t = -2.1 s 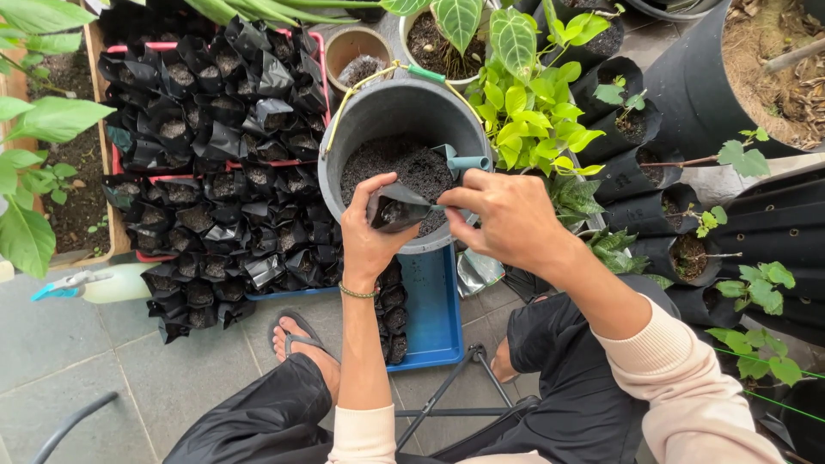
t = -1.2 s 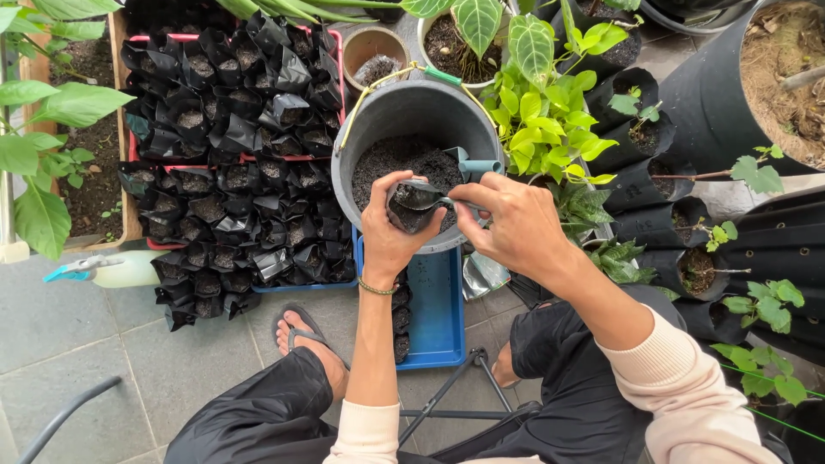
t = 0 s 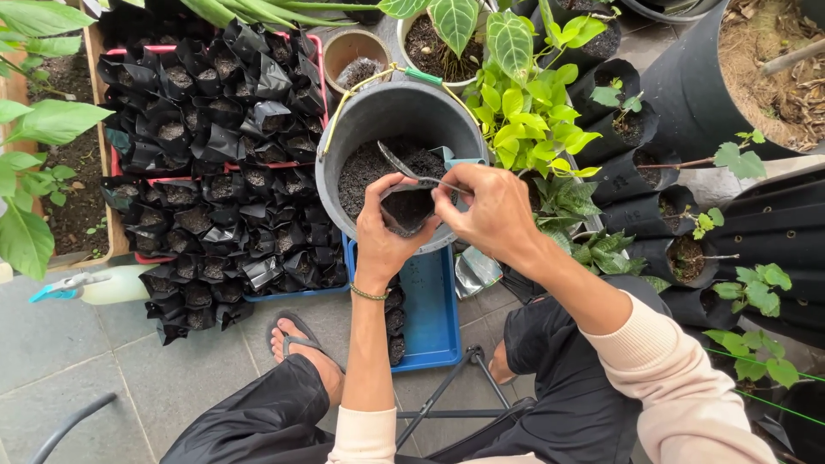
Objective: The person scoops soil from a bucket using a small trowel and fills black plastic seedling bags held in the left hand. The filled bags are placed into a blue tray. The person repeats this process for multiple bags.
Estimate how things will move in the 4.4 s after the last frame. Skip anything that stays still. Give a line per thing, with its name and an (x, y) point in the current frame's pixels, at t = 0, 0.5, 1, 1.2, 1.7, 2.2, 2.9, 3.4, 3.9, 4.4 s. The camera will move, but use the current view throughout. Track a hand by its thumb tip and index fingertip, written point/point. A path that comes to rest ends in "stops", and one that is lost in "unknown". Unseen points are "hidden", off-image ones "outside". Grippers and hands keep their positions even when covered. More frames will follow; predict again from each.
small black plastic seedling bag: (406, 209) (402, 214) (405, 218) (404, 218) (401, 216) (333, 208) (334, 210) (355, 206) (376, 201) (392, 207)
metal spoon with teal handle: (423, 179) (439, 187) (443, 217) (439, 216) (435, 206) (451, 177) (431, 211) (450, 180) (448, 185) (416, 195)
left hand: (439, 217)/(403, 176) (435, 216)/(397, 181) (437, 222)/(404, 177) (433, 222)/(404, 179) (431, 216)/(402, 177) (364, 202)/(323, 174) (366, 211)/(321, 177) (385, 209)/(345, 175) (400, 208)/(365, 174) (424, 212)/(386, 175)
right hand: (438, 195)/(444, 200) (452, 190)/(446, 186) (452, 212)/(449, 213) (449, 212)/(448, 213) (444, 205)/(437, 203) (464, 182)/(460, 176) (434, 214)/(432, 213) (460, 187)/(455, 182) (463, 191)/(458, 185) (436, 205)/(423, 200)

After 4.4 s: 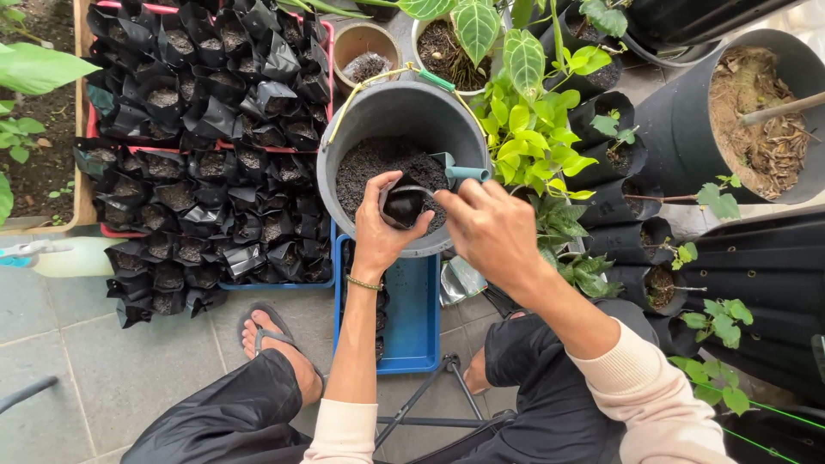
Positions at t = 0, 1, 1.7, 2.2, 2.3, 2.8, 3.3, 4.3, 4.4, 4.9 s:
small black plastic seedling bag: (402, 205) (422, 214) (413, 211) (411, 210) (410, 208) (429, 208) (431, 215) (422, 212) (419, 212) (411, 210)
metal spoon with teal handle: (432, 195) (457, 210) (447, 211) (447, 213) (445, 217) (448, 176) (445, 177) (452, 216) (451, 215) (444, 217)
left hand: (433, 214)/(399, 172) (454, 227)/(430, 179) (443, 216)/(416, 175) (439, 217)/(415, 173) (440, 221)/(415, 172) (449, 218)/(426, 174) (463, 220)/(432, 179) (446, 219)/(424, 179) (444, 219)/(421, 180) (434, 219)/(410, 177)
right hand: (451, 207)/(437, 201) (472, 209)/(461, 206) (462, 217)/(451, 210) (461, 216)/(451, 211) (460, 218)/(449, 215) (442, 201)/(457, 200) (456, 196)/(459, 195) (463, 224)/(456, 219) stops

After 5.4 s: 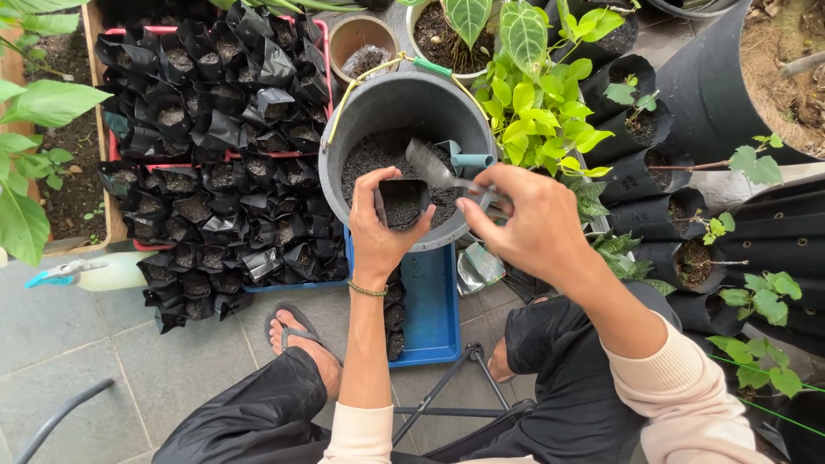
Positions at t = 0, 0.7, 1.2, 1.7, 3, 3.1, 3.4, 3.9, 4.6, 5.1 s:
small black plastic seedling bag: (402, 205) (419, 211) (403, 209) (338, 204) (367, 200) (370, 199) (377, 200) (399, 203) (383, 203) (398, 212)
metal spoon with teal handle: (462, 184) (430, 182) (431, 173) (431, 199) (463, 168) (463, 166) (458, 168) (429, 200) (426, 171) (431, 206)
left hand: (429, 204)/(394, 170) (455, 217)/(424, 182) (441, 213)/(405, 179) (374, 203)/(332, 170) (396, 203)/(363, 171) (400, 204)/(365, 172) (401, 206)/(370, 176) (416, 210)/(390, 174) (414, 207)/(382, 173) (428, 211)/(400, 176)
right hand: (463, 205)/(476, 194) (447, 195)/(451, 192) (439, 184)/(443, 180) (442, 203)/(436, 195) (472, 174)/(467, 170) (472, 173)/(468, 169) (473, 175)/(467, 170) (438, 206)/(436, 198) (457, 181)/(446, 180) (453, 201)/(447, 204)

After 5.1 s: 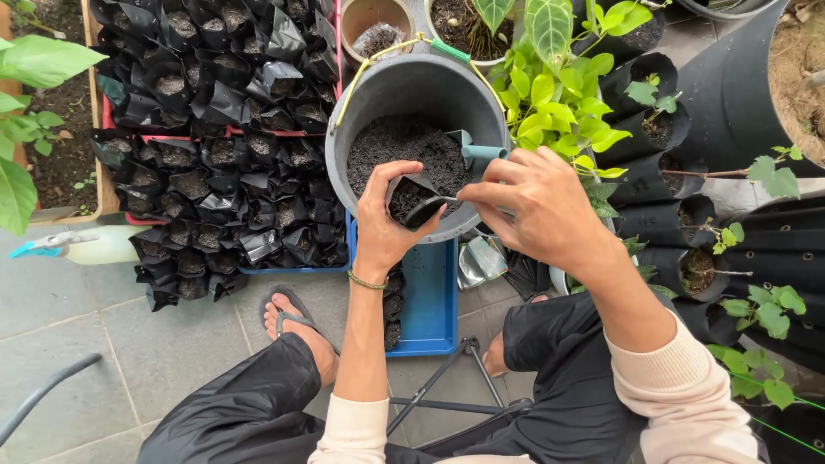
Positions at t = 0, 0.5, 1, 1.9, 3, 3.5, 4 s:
right hand: (473, 194)/(465, 198) (457, 204)/(450, 202) (461, 198)/(457, 195) (476, 198)/(468, 202) (456, 201)/(449, 193) (456, 205)/(451, 200) (474, 201)/(469, 192)

